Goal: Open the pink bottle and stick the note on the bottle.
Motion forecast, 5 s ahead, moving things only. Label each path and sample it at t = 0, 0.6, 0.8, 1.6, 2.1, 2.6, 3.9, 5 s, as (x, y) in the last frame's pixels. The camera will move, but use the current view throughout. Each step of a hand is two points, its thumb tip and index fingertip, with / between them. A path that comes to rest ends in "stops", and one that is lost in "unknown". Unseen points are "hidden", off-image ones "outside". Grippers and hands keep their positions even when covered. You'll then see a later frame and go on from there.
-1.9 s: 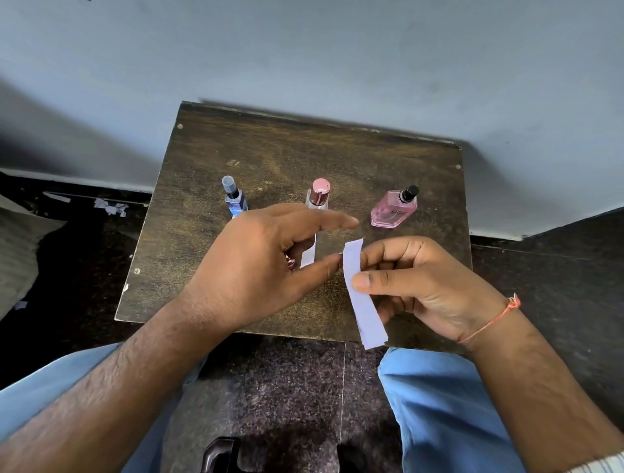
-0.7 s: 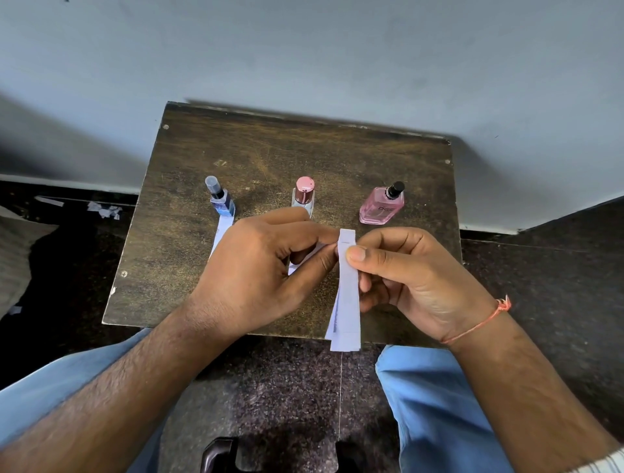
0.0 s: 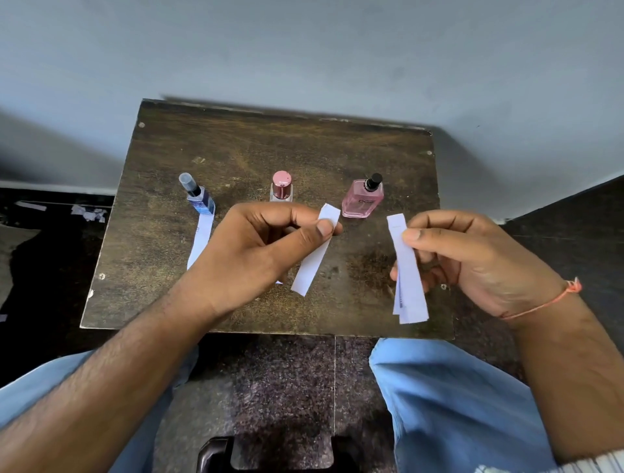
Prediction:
pink perfume bottle: (362, 198) (362, 198) (362, 198) (362, 198) (362, 198) (363, 197) (383, 228) (396, 222)
white paper strip: (315, 251) (317, 295) (297, 305) (236, 229) (256, 228) (314, 259) (323, 241) (328, 250)
stack of white paper strips: (408, 270) (418, 255) (422, 256) (415, 288) stops
left hand: (330, 224)/(340, 234) (330, 281)/(335, 265) (309, 299)/(325, 263) (236, 242)/(238, 197) (256, 262)/(260, 198) (314, 289)/(323, 230) (327, 267)/(333, 234) (322, 277)/(333, 246)
right hand: (400, 243)/(411, 252) (419, 239)/(423, 243) (413, 239)/(429, 230) (287, 268)/(285, 241) (315, 234)/(370, 268) (353, 211)/(364, 181) (391, 176)/(365, 205) (369, 198)/(364, 230)

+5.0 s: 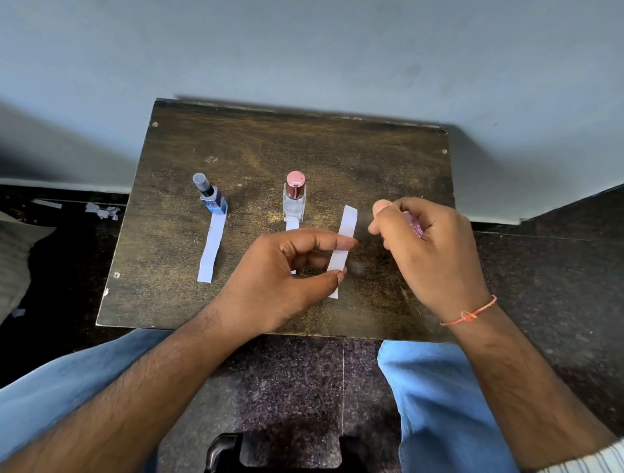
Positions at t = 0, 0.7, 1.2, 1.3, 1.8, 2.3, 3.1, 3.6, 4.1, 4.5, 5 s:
pink perfume bottle: (411, 223) (397, 232) (413, 231) (414, 232) (410, 227) (402, 228) (404, 226) (408, 206) (370, 213) (371, 212) (366, 219)
metallic pink bottle cap: (267, 257) (267, 257) (267, 257) (267, 257) (267, 257) (267, 257) (267, 257) (267, 257) (248, 259) (244, 260) (264, 257)
white paper strip: (341, 252) (342, 256) (356, 250) (362, 250) (376, 255) (379, 253) (380, 253) (378, 259) stops
left hand: (334, 279)/(346, 248) (341, 276)/(351, 239) (354, 278)/(356, 207) (358, 277)/(359, 204) (352, 262)/(352, 214) (380, 297)/(386, 251) (373, 291)/(382, 267) (298, 271)/(288, 235) (268, 260)/(269, 251) (259, 283)/(273, 250) (266, 274)/(275, 254)
right hand: (384, 199)/(378, 231) (394, 193)/(379, 230) (367, 240)/(382, 229) (369, 240)/(384, 230) (377, 237)/(391, 228) (379, 242)/(391, 231) (375, 236)/(394, 227) (386, 213)/(395, 200) (358, 214)/(365, 205) (360, 216)/(365, 206) (353, 227)/(357, 214)

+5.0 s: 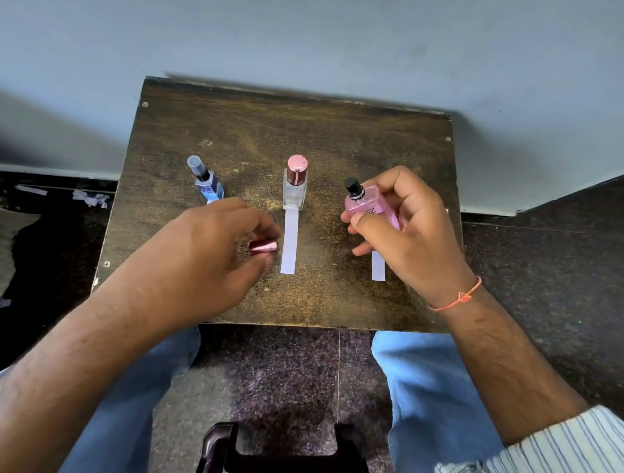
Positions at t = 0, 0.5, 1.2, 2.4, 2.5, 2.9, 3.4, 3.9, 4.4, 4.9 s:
pink perfume bottle: (371, 207) (353, 235) (364, 235) (386, 194) stops
metallic pink bottle cap: (263, 246) (292, 226) (324, 228) (406, 173) stops
stack of white paper strips: (457, 265) (457, 265) (457, 265) (457, 265) (457, 265) (457, 265) (457, 265) (457, 265) (457, 265) (475, 251)
left hand: (266, 263)/(275, 243) (303, 244)/(306, 216) (329, 245)/(339, 199) (387, 323)/(403, 282) (386, 323)/(402, 282) (384, 324)/(400, 277) (378, 321)/(398, 285) (390, 324)/(410, 298) (411, 331)/(433, 304) (407, 329)/(427, 304)
right hand: (357, 215)/(361, 202) (336, 250)/(335, 229) (341, 253)/(339, 222) (389, 207)/(391, 174) (388, 209)/(389, 176) (390, 205)/(391, 175) (389, 212)/(397, 162) (428, 241)/(436, 199) (439, 265)/(437, 212) (441, 263)/(435, 215)

